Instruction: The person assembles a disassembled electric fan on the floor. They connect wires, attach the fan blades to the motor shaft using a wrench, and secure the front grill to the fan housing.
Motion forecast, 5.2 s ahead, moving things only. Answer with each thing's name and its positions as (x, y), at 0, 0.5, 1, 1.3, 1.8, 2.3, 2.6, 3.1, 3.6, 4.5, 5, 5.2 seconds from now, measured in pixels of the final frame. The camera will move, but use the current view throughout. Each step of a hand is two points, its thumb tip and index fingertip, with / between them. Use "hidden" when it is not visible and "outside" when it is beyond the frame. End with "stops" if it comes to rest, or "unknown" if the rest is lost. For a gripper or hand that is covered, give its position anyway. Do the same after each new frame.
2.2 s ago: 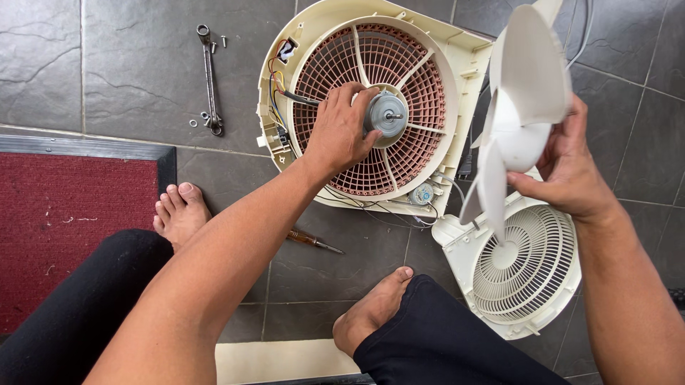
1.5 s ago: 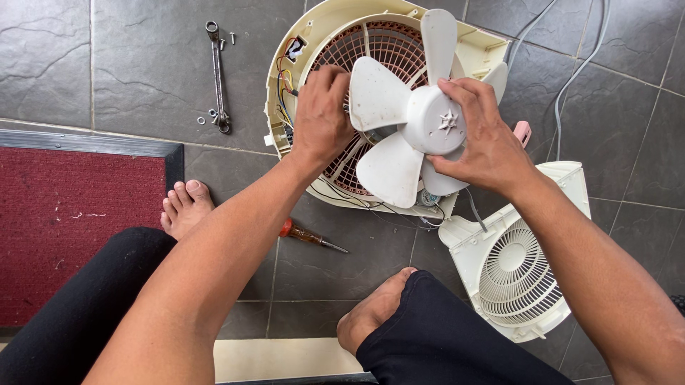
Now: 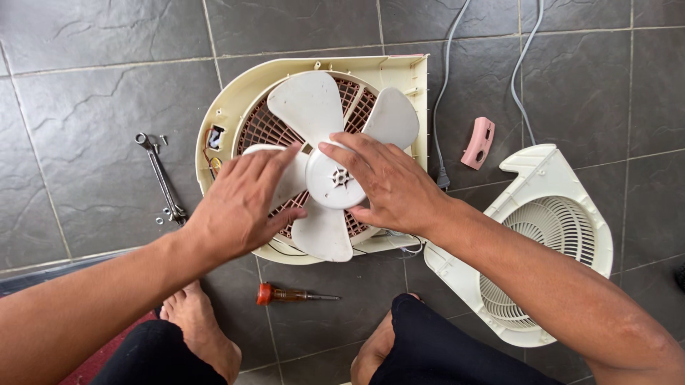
white five-blade fan propeller: (336, 176) (335, 184) (334, 184) (334, 186) (335, 189) (333, 190) (333, 189) (333, 189) (332, 186) (329, 172) (335, 159) (338, 158)
left hand: (304, 214)/(294, 141) (324, 214)/(313, 147) (327, 219)/(314, 143) (326, 217)/(314, 145) (328, 221)/(315, 149) (329, 221)/(313, 151) (330, 220)/(312, 151) (330, 220)/(311, 152) (330, 218)/(309, 153) (327, 210)/(308, 147) (332, 199)/(310, 141) (333, 197)/(310, 140)

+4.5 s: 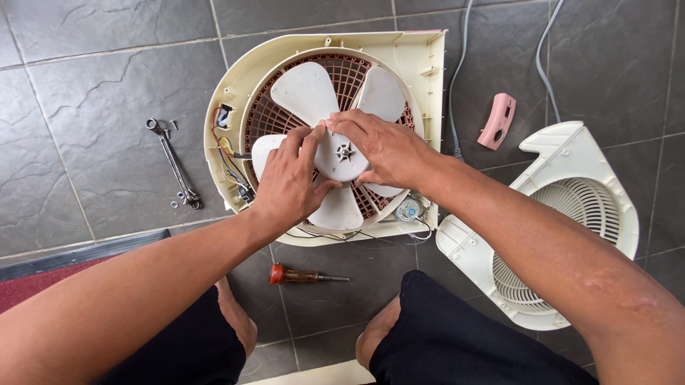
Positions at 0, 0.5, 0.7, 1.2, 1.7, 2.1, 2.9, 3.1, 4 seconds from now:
small metal nut: (180, 195) (180, 195) (180, 195) (180, 195) (180, 195) (177, 195) (172, 196) (173, 193) (179, 177)
small metal washer: (174, 204) (174, 204) (174, 204) (174, 204) (174, 204) (169, 206) (158, 209) (162, 207) hidden
left hand: (338, 188)/(320, 125) (343, 177)/(321, 119) (344, 175)/(322, 118) (263, 152)/(263, 144) (215, 183)/(209, 180) (176, 197)/(171, 194) (166, 210)/(158, 206) (169, 208)/(160, 205) (167, 187)/(161, 182)
right hand: (361, 185)/(330, 124) (358, 186)/(333, 119) (360, 187)/(332, 119) (348, 177)/(341, 141) (240, 202)/(244, 189) (189, 204)/(193, 190) (171, 197)/(172, 189) (182, 198)/(182, 184) (182, 185)/(178, 174)

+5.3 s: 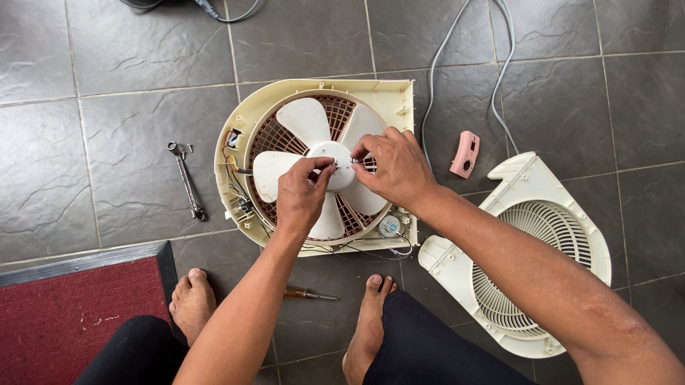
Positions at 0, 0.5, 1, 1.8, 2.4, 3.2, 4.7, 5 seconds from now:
metal ring wrench: (186, 181) (186, 181) (186, 181) (186, 181) (188, 177) (191, 179) (194, 168) (231, 158)
small metal nut: (354, 160) (357, 162) (352, 165) (333, 167) stops
left hand: (333, 169)/(330, 159) (335, 167)/(331, 159) (333, 167)/(328, 159) (236, 161)/(232, 148) (199, 190)/(185, 187) (204, 189)/(194, 186) (199, 178)/(186, 166) (233, 169)/(227, 158)
right hand: (355, 168)/(358, 158) (358, 171)/(362, 164) (353, 172)/(356, 165) (337, 174)/(339, 164) (337, 173)/(336, 164) (339, 180)/(340, 168) (335, 176)/(338, 164) (334, 176)/(338, 165)

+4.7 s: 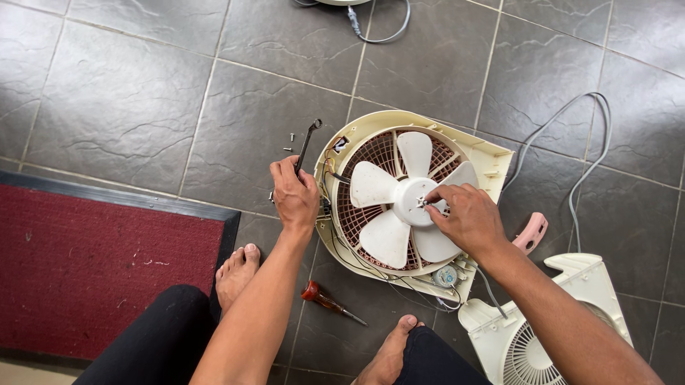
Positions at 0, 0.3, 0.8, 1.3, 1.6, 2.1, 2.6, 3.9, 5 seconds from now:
metal ring wrench: (300, 160) (341, 163) (409, 199) (417, 208) (422, 208) (425, 209) (423, 208) (423, 206) (414, 218)
left hand: (300, 171)/(294, 157) (337, 174)/(336, 162) (402, 205)/(398, 194) (402, 215)/(403, 211) (406, 216)/(413, 196) (429, 213)/(426, 184) (426, 214)/(422, 186) (430, 212)/(423, 183) (410, 219)/(410, 224)
right hand: (426, 210)/(431, 200) (427, 210)/(432, 201) (430, 207)/(436, 200) (432, 207)/(440, 199) (435, 206)/(441, 196) (431, 207)/(440, 201) (426, 205)/(439, 197) (443, 219)/(442, 192) (426, 212)/(432, 190)

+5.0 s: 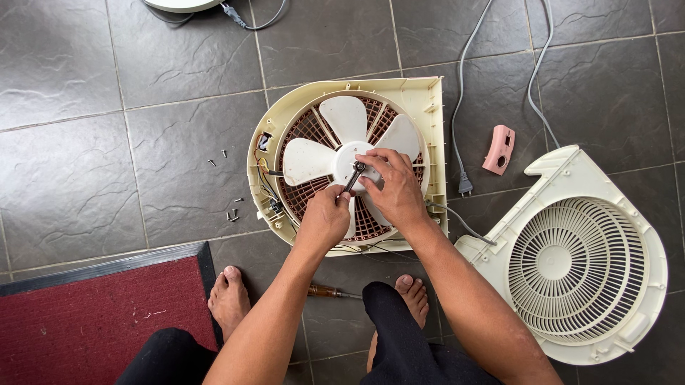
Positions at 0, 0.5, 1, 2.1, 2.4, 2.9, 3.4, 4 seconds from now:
metal ring wrench: (344, 192) (333, 178) (335, 171) (352, 195) (340, 186) (338, 186) (346, 169) (352, 175)
left hand: (346, 194)/(352, 197) (331, 180)/(335, 189) (329, 175)/(331, 178) (354, 195)/(362, 208) (339, 189)/(345, 201) (338, 193)/(344, 174) (327, 175)/(353, 162) (323, 188)/(350, 167)
right hand: (359, 182)/(357, 158) (361, 183)/(357, 158) (360, 182)/(358, 157) (362, 183)/(355, 158) (360, 183)/(356, 157) (347, 206)/(364, 137) (350, 208)/(348, 141) (356, 212)/(342, 147)

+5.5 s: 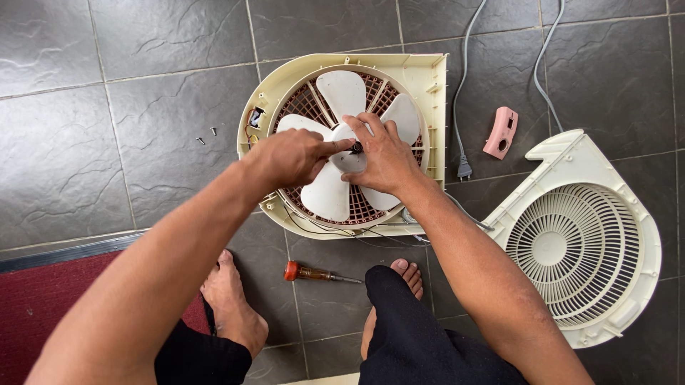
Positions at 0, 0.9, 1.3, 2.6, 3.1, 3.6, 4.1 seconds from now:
white five-blade fan propeller: (353, 147) (353, 147) (354, 145) (347, 160) stops
metal ring wrench: (347, 149) (351, 167) (353, 156) (335, 195) (338, 226) (326, 216) (287, 214)
small metal nut: (356, 147) (356, 147) (357, 146) (349, 161) stops
left hand: (320, 157)/(353, 145) (350, 181)/(350, 151) (348, 179)/(348, 148) (337, 198)/(336, 195) (336, 234)/(324, 230) (330, 224)/(327, 214) (294, 215)/(292, 212)
right hand: (346, 185)/(346, 118) (354, 186)/(343, 119) (351, 186)/(345, 120) (358, 194)/(352, 180) (352, 237)/(347, 219) (361, 220)/(361, 199) (361, 217)/(355, 212)

